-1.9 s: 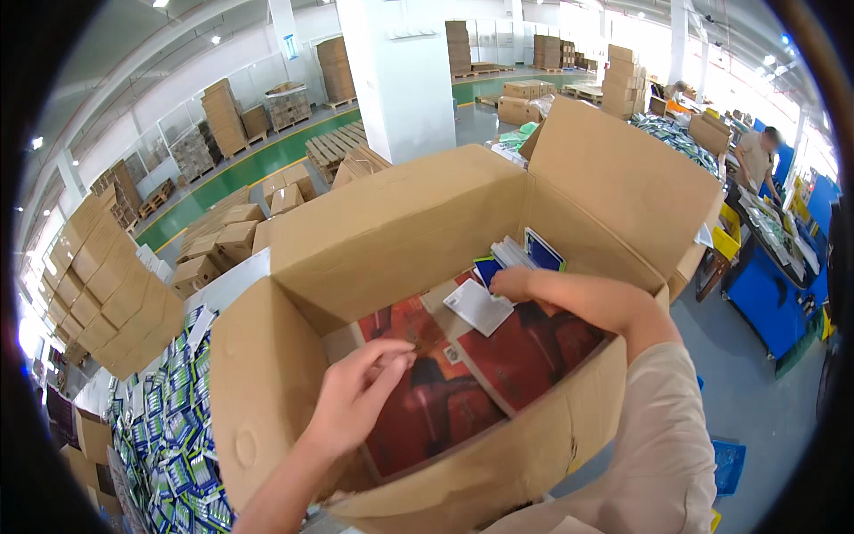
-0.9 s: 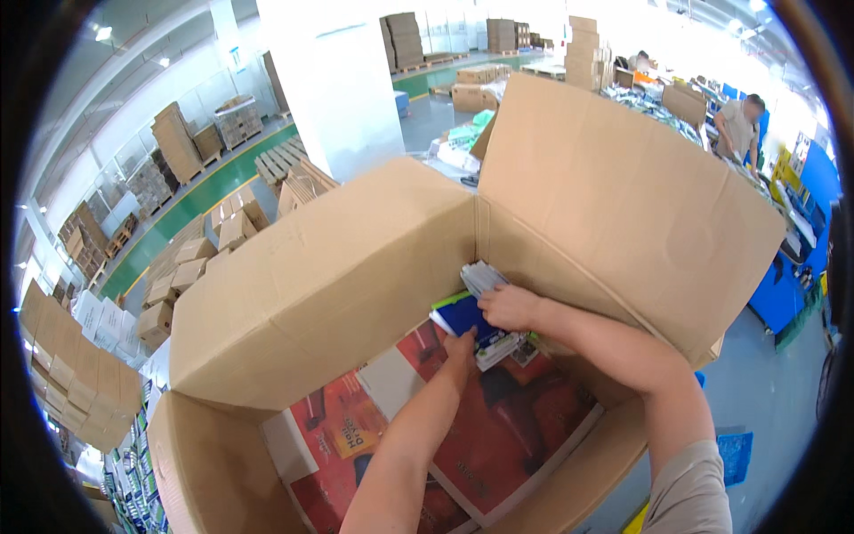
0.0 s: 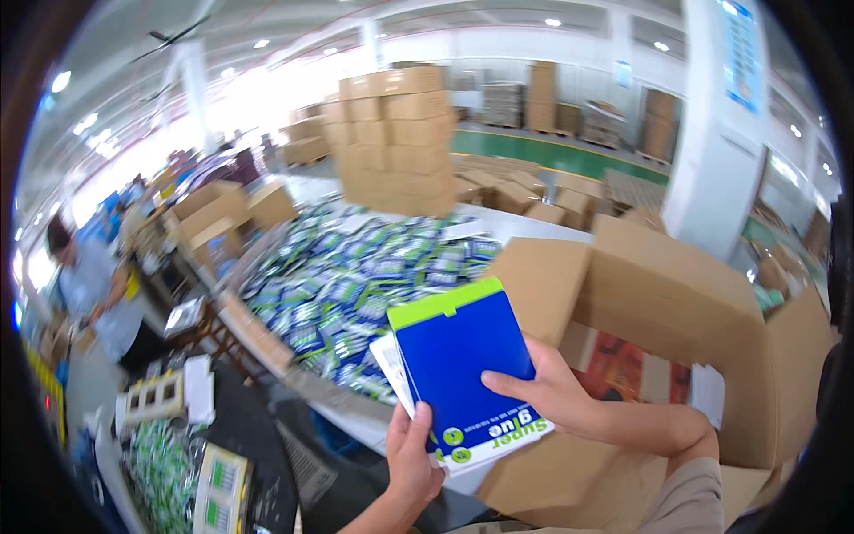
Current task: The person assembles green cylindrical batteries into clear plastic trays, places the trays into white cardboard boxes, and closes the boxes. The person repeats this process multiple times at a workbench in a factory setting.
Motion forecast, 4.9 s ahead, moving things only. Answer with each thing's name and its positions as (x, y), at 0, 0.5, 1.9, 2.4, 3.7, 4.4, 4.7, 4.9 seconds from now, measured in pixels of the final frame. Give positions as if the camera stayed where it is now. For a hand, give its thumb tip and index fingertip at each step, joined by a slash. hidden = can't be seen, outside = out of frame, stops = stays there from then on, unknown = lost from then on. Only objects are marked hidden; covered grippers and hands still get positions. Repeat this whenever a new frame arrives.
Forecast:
stack of blue and white backing cards: (467, 374) (283, 454) (295, 471) (299, 471) (319, 485) (300, 462) (302, 504) (293, 510)
left hand: (419, 403)/(424, 380) (259, 480)/(260, 464) (280, 505)/(266, 502) (295, 499)/(280, 494) (290, 508)/(292, 500) (280, 504)/(292, 492) (296, 513)/(293, 498) (298, 523)/(283, 515)
right hand: (483, 377)/(477, 343) (303, 425)/(302, 412) (340, 447)/(334, 439) (335, 455)/(326, 443) (343, 463)/(338, 454) (304, 447)/(304, 445) (327, 499)/(316, 498) (294, 456)/(282, 430)

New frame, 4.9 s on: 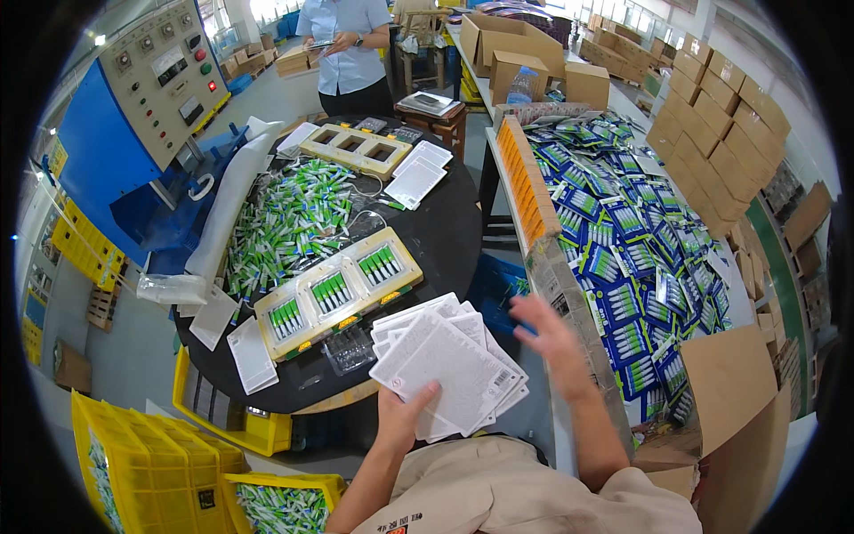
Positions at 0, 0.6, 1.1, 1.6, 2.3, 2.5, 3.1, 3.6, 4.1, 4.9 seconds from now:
stack of blue and white backing cards: (446, 368) (386, 402) (439, 386) (406, 313) (402, 285) (417, 279) (426, 248) (429, 242) stops
white backing card: hidden hidden hidden hidden hidden hidden hidden (439, 247) (351, 290) (341, 300)
white backing card: (251, 355) (251, 355) (251, 355) (251, 355) (251, 355) (251, 355) (251, 355) (251, 355) (245, 346) (295, 328)
left hand: (439, 386)/(421, 360) (388, 401)/(370, 377) (426, 361)/(418, 347) (406, 318)/(398, 316) (404, 298)/(386, 297) (415, 283)/(399, 281) (255, 379)/(258, 378) (282, 408)/(258, 379) (254, 388)/(244, 364) (318, 363)/(304, 340)
right hand: (530, 336)/(525, 295) (444, 396)/(448, 354) (461, 391)/(451, 377) (433, 244)/(430, 231) (422, 257)/(425, 251) (428, 285)/(434, 282) (436, 254)/(436, 225) (473, 259)/(447, 253) (373, 305)/(355, 288) (394, 305)/(363, 277)

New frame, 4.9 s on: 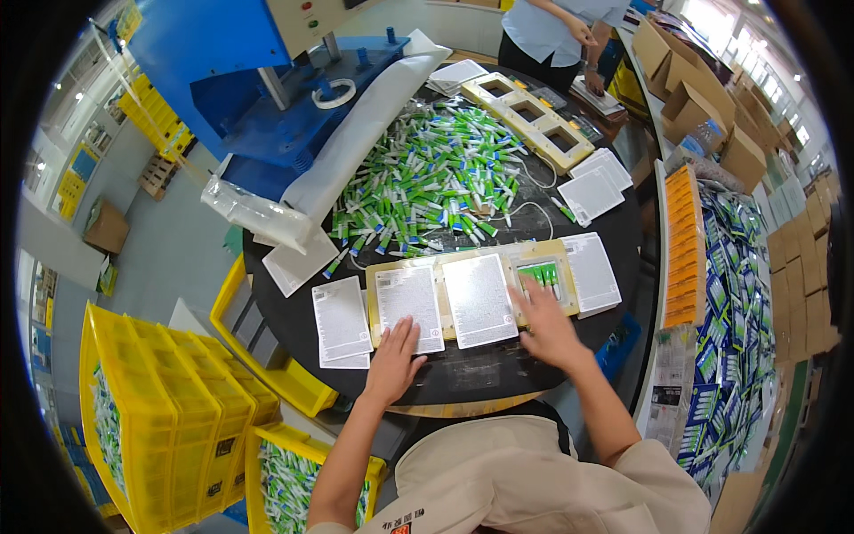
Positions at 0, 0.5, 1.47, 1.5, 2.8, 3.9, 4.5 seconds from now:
white backing card: (591, 272) (591, 272) (611, 268) (608, 274) (550, 280) (508, 85) (508, 85)
left hand: (422, 358)/(415, 327) (477, 348)/(488, 319) (405, 363)/(398, 337) (405, 363)/(396, 336) (425, 345)/(410, 315) (435, 305)/(419, 278) (394, 332)/(388, 315)
right hand: (535, 329)/(518, 288) (589, 314)/(585, 293) (603, 306)/(598, 291) (598, 310)/(594, 294) (510, 302)/(520, 268) (565, 259)/(579, 235) (625, 277)/(617, 280)

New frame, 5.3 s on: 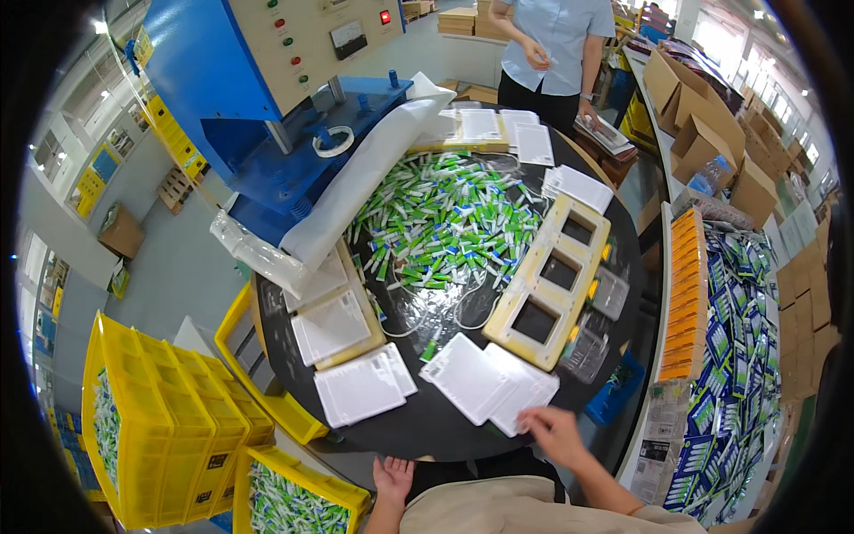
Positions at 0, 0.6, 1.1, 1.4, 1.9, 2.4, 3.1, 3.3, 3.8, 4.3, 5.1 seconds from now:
clear plastic blister tray: (610, 292) (610, 292) (455, 407) (452, 408) (456, 409) (448, 344) stops
clear plastic blister tray: hidden hidden hidden hidden hidden hidden hidden (472, 325) (515, 337) (521, 336) (515, 340)
clear plastic blister tray: (584, 352) (584, 352) (584, 352) (584, 352) (584, 352) (584, 352) (385, 407) stops
left hand: (369, 456)/(390, 448) (286, 393)/(306, 384) (282, 377)/(284, 374) (390, 440)/(391, 428) (381, 433)/(384, 427) (384, 434)/(384, 433) (387, 430)/(382, 429) (382, 432)/(381, 431) (378, 434)/(379, 432) (381, 430)/(383, 427) (382, 424)/(386, 423)
right hand: (528, 420)/(521, 415) (494, 436)/(496, 419) (466, 435)/(465, 429) (470, 433)/(468, 427) (474, 438)/(472, 436) (461, 364)/(460, 365) (463, 360)/(466, 356) (469, 363)/(468, 359) (529, 360)/(525, 356) (468, 347)/(468, 319) (438, 426)/(434, 412)

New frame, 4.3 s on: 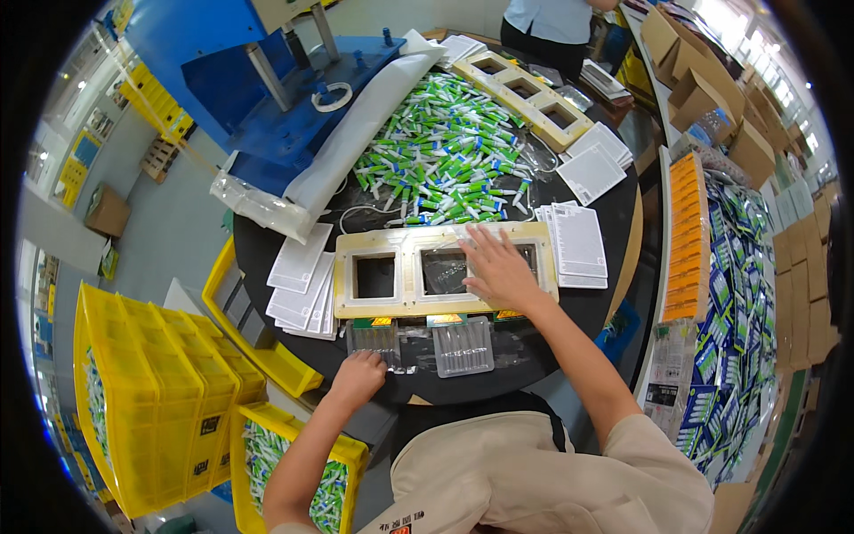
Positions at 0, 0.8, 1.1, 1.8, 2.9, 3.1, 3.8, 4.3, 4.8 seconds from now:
clear plastic blister tray: (374, 344) (377, 345) (372, 344) (378, 350) (377, 278) (377, 278) (371, 272) stops
green and white glue tube: hidden hidden hidden hidden hidden hidden (320, 218) (347, 262) (345, 260)
green and white glue tube: hidden hidden hidden hidden hidden hidden (405, 192) (367, 260) (352, 259)
left hand: (377, 373)/(378, 371) (378, 367)/(381, 366) (379, 367)/(380, 354) (385, 374)/(350, 349) (388, 381)/(383, 358) (350, 316)/(347, 295) (335, 244)/(332, 234) (362, 304)/(367, 289) (374, 312)/(369, 290)
right hand: (467, 277)/(466, 246) (438, 365)/(433, 349) (394, 373)/(393, 360) (401, 371)/(404, 368) (389, 311)/(384, 299) (384, 316)/(385, 302) (417, 219)/(424, 211) (389, 292)/(383, 276) (399, 263)/(390, 250)

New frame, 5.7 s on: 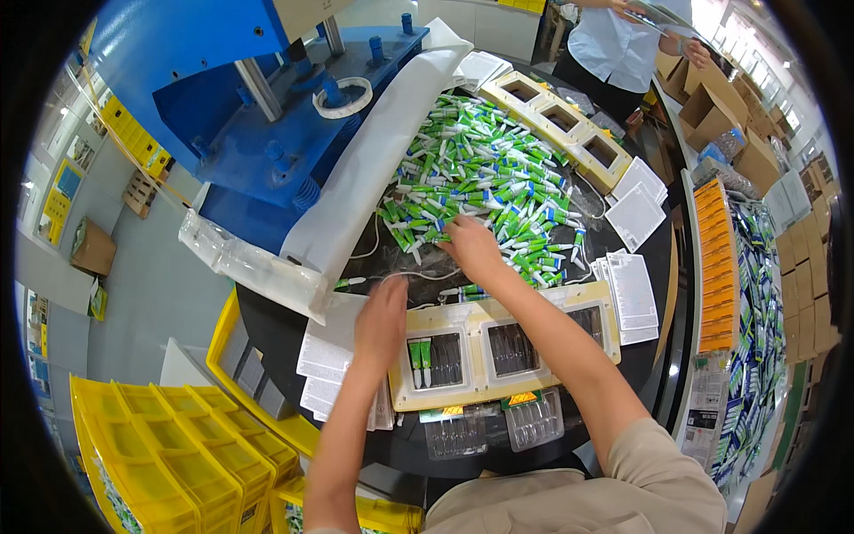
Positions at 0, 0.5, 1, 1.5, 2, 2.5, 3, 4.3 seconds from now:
green and white glue tube: hidden (414, 283) (432, 354) (432, 359) (434, 355) (434, 355) (434, 355) hidden
green and white glue tube: (442, 236) (480, 294) (456, 352) (470, 360) (446, 348) (441, 346) (441, 346) hidden
green and white glue tube: hidden (460, 291) (460, 291) (460, 291) (460, 291) (455, 288) (456, 357) hidden
left hand: (409, 301)/(405, 283) (405, 300)/(404, 276) (435, 376)/(435, 361) (441, 375)/(433, 366) (446, 381)/(434, 374) (460, 395)/(450, 367) (459, 393)/(445, 362) (476, 358)/(482, 340)
right hand: (444, 249)/(450, 240) (478, 313)/(478, 295) (471, 377)/(457, 360) (470, 366)/(466, 352) (450, 367)/(452, 351) (458, 287)/(464, 283) (473, 385)/(465, 366) (513, 361)/(510, 343)

